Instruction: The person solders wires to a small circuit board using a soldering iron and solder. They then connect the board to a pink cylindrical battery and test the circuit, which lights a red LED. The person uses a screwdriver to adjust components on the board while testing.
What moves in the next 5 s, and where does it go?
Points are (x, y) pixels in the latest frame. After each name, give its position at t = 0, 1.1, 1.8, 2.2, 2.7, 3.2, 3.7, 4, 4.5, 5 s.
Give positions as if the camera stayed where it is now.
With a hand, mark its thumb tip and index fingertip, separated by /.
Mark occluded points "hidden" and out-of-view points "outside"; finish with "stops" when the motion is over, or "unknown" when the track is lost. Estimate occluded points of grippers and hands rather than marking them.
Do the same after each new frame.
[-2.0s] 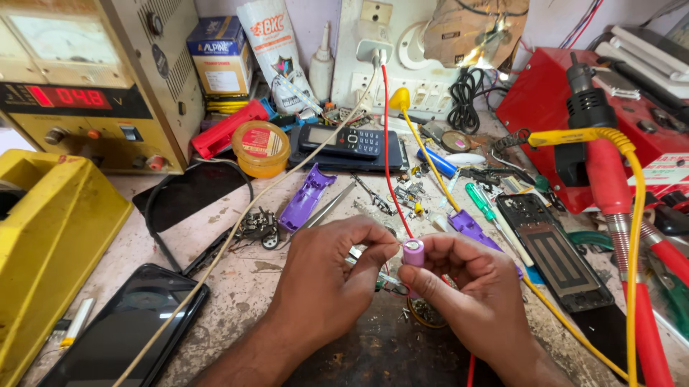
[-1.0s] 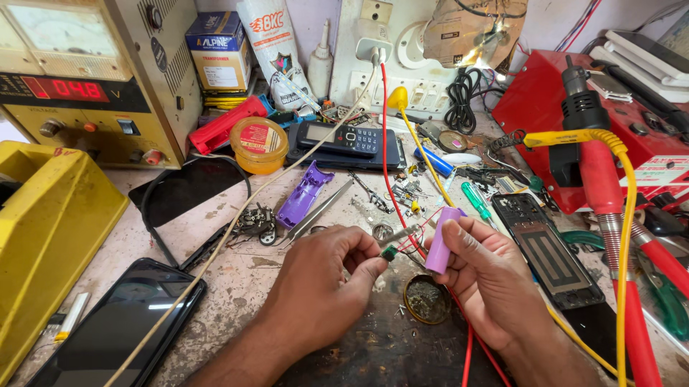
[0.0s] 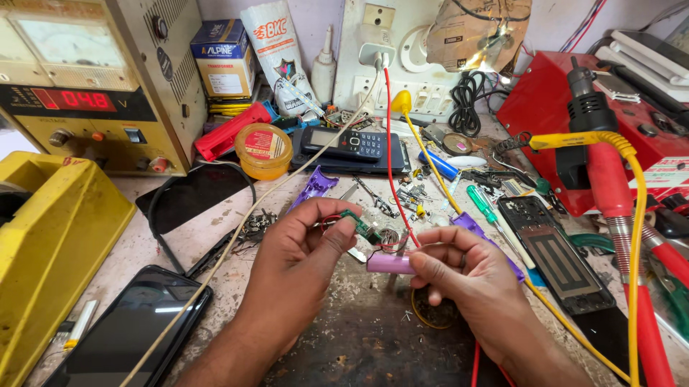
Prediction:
pink cylindrical battery: (394, 263) (359, 297) (363, 302) (364, 308) (364, 304) (364, 294) (365, 294) (366, 302) (366, 298) (373, 302)
small green circuit board with wires and LED: (363, 228) (374, 259) (382, 263) (378, 263) (381, 258) (380, 245) (379, 246) (385, 248) (387, 243) (387, 241)
left hand: (351, 227)/(359, 218) (370, 243)/(375, 231) (377, 258)/(379, 243) (378, 260)/(386, 240) (379, 253)/(382, 240) (382, 254)/(378, 227) (377, 255)/(378, 227) (383, 256)/(384, 230) (384, 259)/(386, 227) (385, 256)/(384, 224)
right hand: (418, 257)/(415, 246) (385, 251)/(381, 229) (394, 261)/(389, 242) (397, 254)/(392, 239) (393, 246)/(390, 235) (397, 239)/(391, 232) (392, 247)/(391, 238) (394, 242)/(393, 231) (397, 238)/(400, 231) (398, 232)/(400, 225)

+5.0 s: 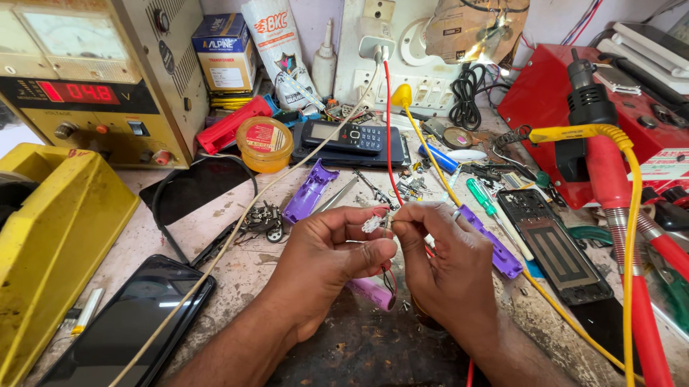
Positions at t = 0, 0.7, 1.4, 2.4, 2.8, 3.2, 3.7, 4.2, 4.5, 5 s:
pink cylindrical battery: (372, 292) (368, 291) (360, 284) (365, 289) (364, 286) (365, 287) (367, 294) (368, 296) (374, 295) (377, 299)
left hand: (385, 247)/(385, 216) (383, 243)/(382, 215) (382, 243)/(382, 216) (385, 246)/(387, 215) (383, 243)/(384, 215) (381, 242)/(384, 212) (378, 239)/(387, 220) (385, 243)/(397, 230) (382, 244)/(396, 223) (383, 266)/(383, 190)
right hand: (399, 223)/(401, 216) (393, 232)/(397, 219) (392, 237)/(396, 224) (394, 232)/(401, 221) (397, 231)/(403, 221) (397, 229)/(400, 218) (399, 233)/(403, 205) (400, 231)/(398, 213) (404, 223)/(399, 210) (410, 226)/(405, 204)

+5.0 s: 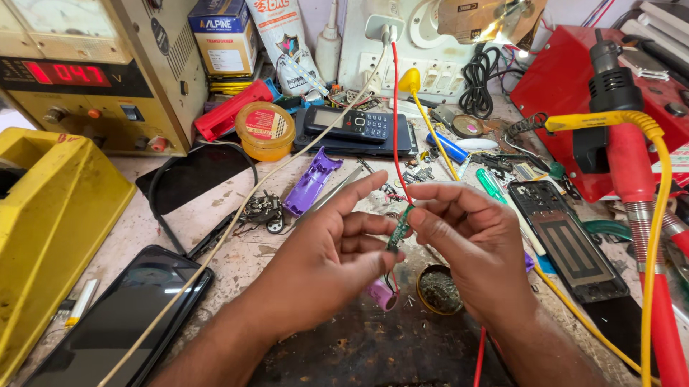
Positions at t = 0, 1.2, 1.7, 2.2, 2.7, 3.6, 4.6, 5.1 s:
pink cylindrical battery: (380, 292) (348, 261) (360, 266) (377, 281) stops
small green circuit board with wires and LED: (401, 229) (388, 230) (389, 232) (412, 245) (376, 234) (386, 251) (379, 247) (377, 251)
green-handled screwdriver: (495, 193) (495, 193) (495, 193) (495, 193) (495, 195) (495, 197) (463, 188) (462, 203)
left hand: (387, 260)/(388, 179) (375, 255)/(378, 179) (384, 247)/(377, 179) (384, 233)/(390, 195) (391, 246)/(381, 182) (380, 261)/(384, 244) stops
right hand: (416, 218)/(411, 194) (424, 226)/(411, 213) (430, 213)/(415, 213) (433, 218)/(436, 221) (450, 205)/(444, 175) (517, 224)/(513, 202) (426, 226)/(422, 210) (416, 242)/(422, 219)

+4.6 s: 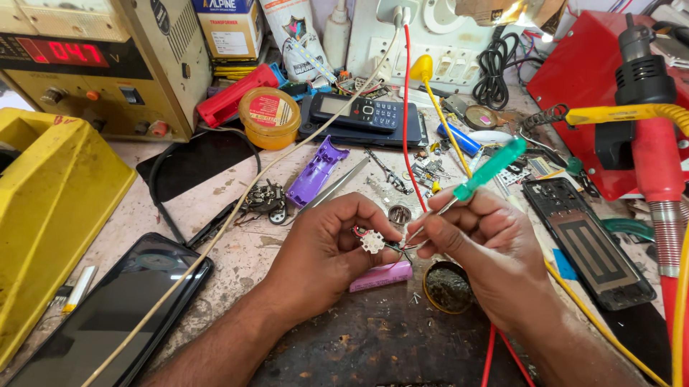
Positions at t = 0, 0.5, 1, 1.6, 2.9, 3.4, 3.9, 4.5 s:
green-handled screwdriver: (476, 183) (473, 199) (474, 204) (474, 205) (478, 205) (475, 207) stops
right hand: (435, 223)/(431, 205) (424, 239)/(431, 215) (424, 244)/(429, 226) (425, 246)/(430, 231) (426, 248)/(430, 234) (423, 244)/(427, 232) stops

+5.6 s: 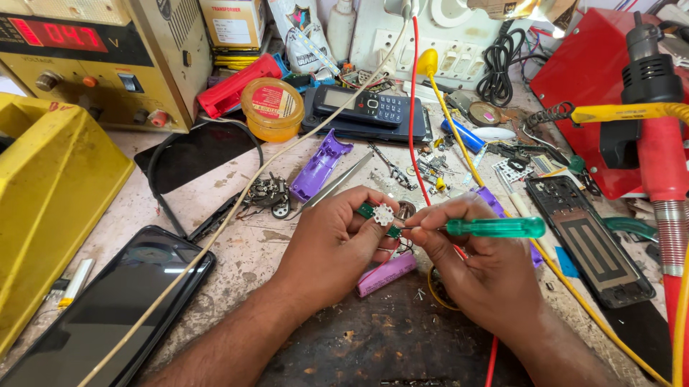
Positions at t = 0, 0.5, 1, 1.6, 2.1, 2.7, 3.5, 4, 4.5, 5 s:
pink cylindrical battery: (386, 275) (383, 277) (398, 268) (415, 262) (415, 265) (381, 250) (377, 265) (374, 283) (359, 276) (364, 269)
small green circuit board with wires and LED: (380, 220) (378, 221) (401, 199) (400, 201) (397, 220) (375, 189) (399, 197) (395, 228) (393, 205) (390, 192)
green-handled screwdriver: (476, 228) (496, 245) (491, 260) (491, 266) (486, 271) (613, 164) (586, 163) (580, 147) (586, 183) (559, 233)
left hand: (381, 220)/(397, 210) (389, 219)/(384, 196) (395, 206)/(396, 187) (394, 224)/(374, 148) (398, 234)/(403, 213) (392, 211)/(385, 201) (385, 211)/(417, 200) (388, 220)/(414, 217) (379, 216)/(407, 163) (370, 201)/(393, 172)
right hand: (422, 238)/(429, 225) (442, 220)/(442, 209) (422, 232)/(436, 225) (425, 232)/(442, 228) (418, 236)/(433, 234) (555, 164)/(540, 161) (521, 172)/(530, 153) (535, 171)/(540, 162) (526, 181)/(526, 171) (479, 217)/(482, 205)

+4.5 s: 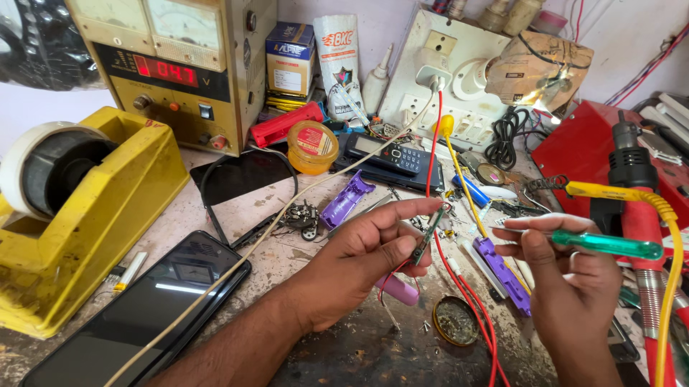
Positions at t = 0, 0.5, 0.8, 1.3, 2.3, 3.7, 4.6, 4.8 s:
pink cylindrical battery: (396, 288) (397, 286) (402, 295) (400, 294) (410, 306) stops
green-handled screwdriver: (582, 241) (560, 273) (558, 283) (541, 307) (550, 317) (537, 322) (542, 288) (538, 296)
left hand: (417, 242)/(440, 205) (407, 231)/(426, 211) (411, 237)/(434, 219) (410, 238)/(431, 222) (420, 246)/(434, 240) stops
right hand: (535, 234)/(535, 226) (497, 254)/(499, 245) (488, 264)/(499, 255) (469, 279)/(488, 269) (473, 274)/(497, 273) (465, 278)/(487, 279) (473, 271)/(488, 269) (472, 277)/(487, 271)

